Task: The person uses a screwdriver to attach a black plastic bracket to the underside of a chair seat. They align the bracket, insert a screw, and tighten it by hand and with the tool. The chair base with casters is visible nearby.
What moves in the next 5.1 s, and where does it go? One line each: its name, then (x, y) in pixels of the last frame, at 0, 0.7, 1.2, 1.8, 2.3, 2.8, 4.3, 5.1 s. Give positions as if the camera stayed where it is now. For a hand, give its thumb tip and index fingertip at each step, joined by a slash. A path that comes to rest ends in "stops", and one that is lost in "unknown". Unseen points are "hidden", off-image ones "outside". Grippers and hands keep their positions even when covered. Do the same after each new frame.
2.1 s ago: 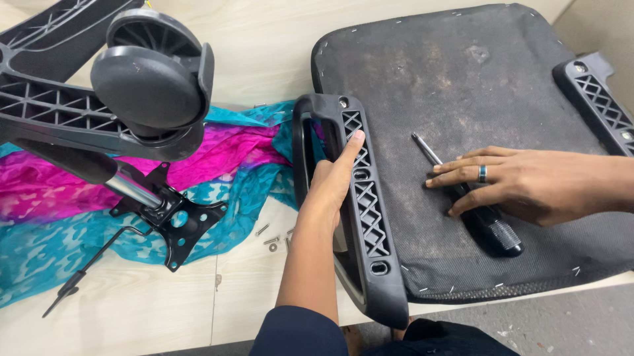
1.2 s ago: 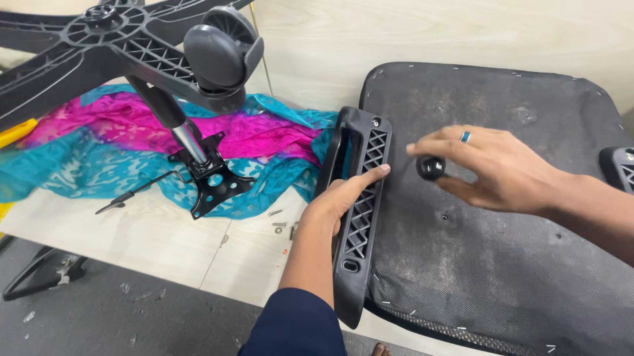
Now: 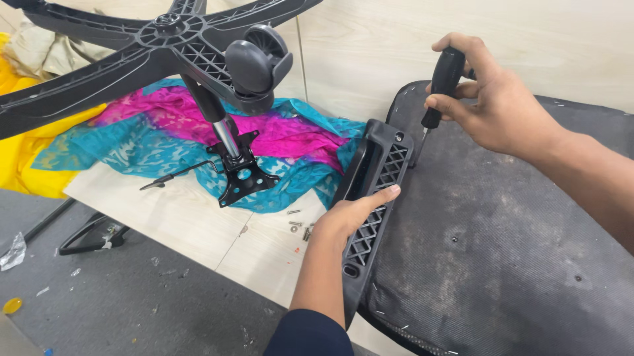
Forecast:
black-handled screwdriver: (436, 107) (434, 112) (422, 122) (425, 89) (419, 88) (420, 88) (412, 84) (407, 87)
right hand: (432, 103)/(437, 49) (429, 116)/(430, 59) (418, 121)/(415, 67) (425, 81)/(437, 25) (418, 80)/(434, 24) (417, 77)/(435, 22) (405, 48)/(434, 45) (399, 80)/(409, 69)

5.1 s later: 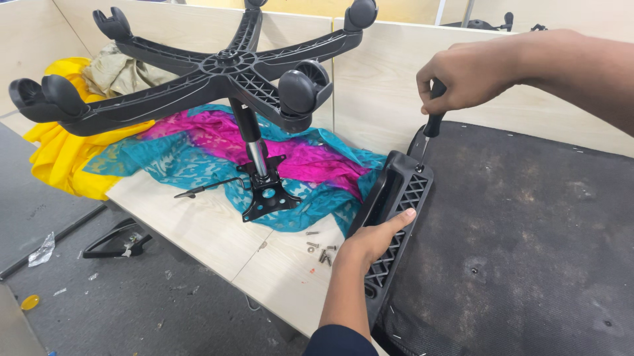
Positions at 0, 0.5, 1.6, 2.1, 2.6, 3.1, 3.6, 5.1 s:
black-handled screwdriver: (434, 121) (439, 120) (439, 122) (449, 128) (447, 132) (455, 136) (447, 133) (440, 122)
left hand: (414, 214)/(379, 237) (413, 212)/(379, 235) (416, 219)/(376, 230) (429, 185)/(394, 206) (426, 188)/(389, 206) stops
right hand: (427, 113)/(437, 105) (434, 110)/(449, 111) (424, 103)/(462, 104) (440, 108)/(475, 111) (446, 130)/(464, 122) (454, 129)/(469, 124) (443, 131)/(473, 117) (432, 90)/(435, 77)

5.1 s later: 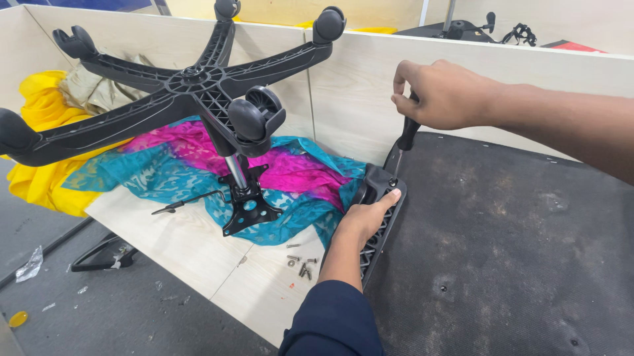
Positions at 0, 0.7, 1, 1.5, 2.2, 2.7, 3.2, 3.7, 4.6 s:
black-handled screwdriver: (409, 133) (420, 135) (419, 133) (412, 141) (430, 135) (416, 142) (427, 142) (426, 145) (416, 145)
right hand: (399, 101)/(403, 87) (413, 106)/(437, 105) (415, 111)/(427, 88) (404, 121)/(414, 102) (426, 114)/(438, 115) (406, 123)/(445, 128) (424, 135)/(440, 128) (435, 142)/(437, 135) (418, 151)/(418, 142)

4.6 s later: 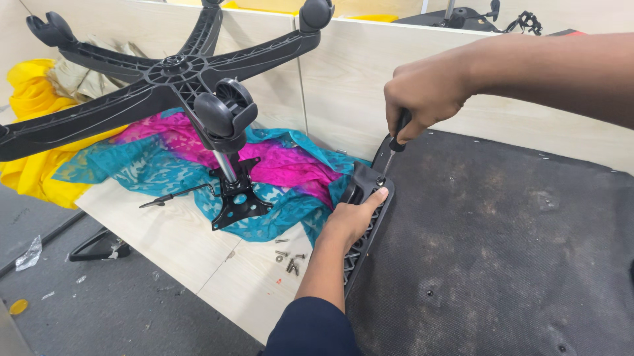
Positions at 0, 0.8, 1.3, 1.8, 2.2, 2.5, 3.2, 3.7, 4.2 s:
black-handled screwdriver: (399, 140) (401, 144) (393, 145) (390, 144) (392, 138) (380, 145) (395, 146) (401, 144) (400, 146)
left hand: (386, 191)/(350, 215) (385, 192)/(351, 217) (385, 190)/(351, 217) (384, 190)/(353, 215) (385, 192)/(357, 215) (384, 192)/(356, 218) (383, 189)/(385, 209) (388, 191)/(383, 206) (387, 191)/(382, 200)
right hand: (400, 147)/(401, 137) (408, 138)/(434, 136) (394, 148)/(401, 140) (392, 147)/(399, 138) (401, 145)/(410, 136) (391, 147)/(404, 128) (401, 136)/(416, 138) (403, 140)/(417, 141) (401, 141)/(422, 137)

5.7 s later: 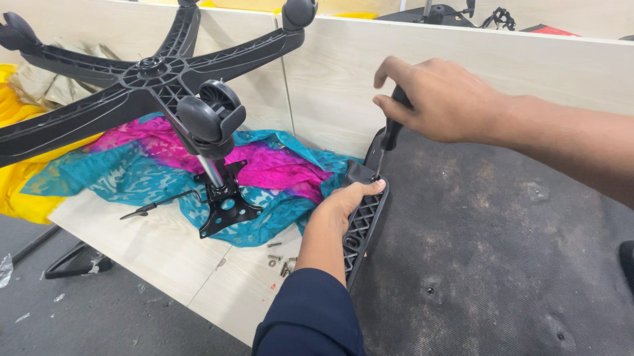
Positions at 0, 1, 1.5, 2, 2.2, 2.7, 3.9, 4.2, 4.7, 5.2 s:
left hand: (385, 186)/(357, 194) (382, 187)/(356, 197) (380, 188)/(372, 198) (381, 187)/(381, 195) (381, 188)/(380, 194) (380, 187)/(379, 195) (383, 188)/(378, 197) (383, 188)/(377, 196) (380, 185)/(364, 193) (379, 185)/(368, 190)
right hand: (381, 102)/(384, 80) (393, 102)/(401, 95) (380, 111)/(395, 98) (392, 101)/(401, 91) (390, 100)/(397, 91) (383, 97)/(397, 92) (392, 99)/(411, 93) (390, 99)/(399, 89) (386, 100)/(395, 89) (393, 94)/(402, 87)

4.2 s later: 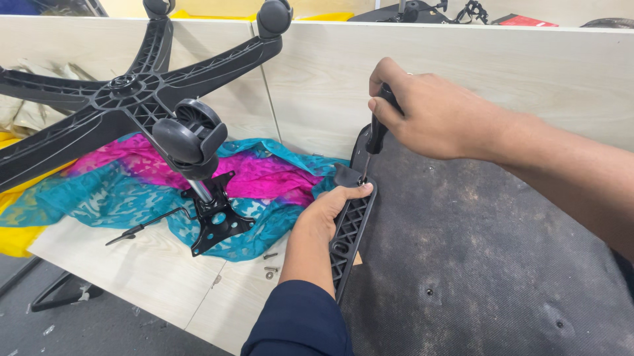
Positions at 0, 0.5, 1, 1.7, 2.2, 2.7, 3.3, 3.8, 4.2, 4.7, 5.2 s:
left hand: (372, 188)/(367, 196) (369, 185)/(353, 194) (368, 185)/(357, 190) (367, 185)/(364, 191) (385, 194)/(368, 194) (380, 194)/(364, 197) (380, 192)/(362, 200) (379, 192)/(362, 198) (380, 193)/(357, 200) stops
right hand: (370, 101)/(378, 89) (367, 101)/(374, 89) (373, 94)/(381, 87) (369, 100)/(375, 89) (369, 104)/(383, 97) (363, 96)/(371, 89) (374, 101)/(374, 93) (366, 109)/(386, 106) (371, 101)/(387, 100) (375, 104)/(397, 113) (372, 107)/(394, 116)

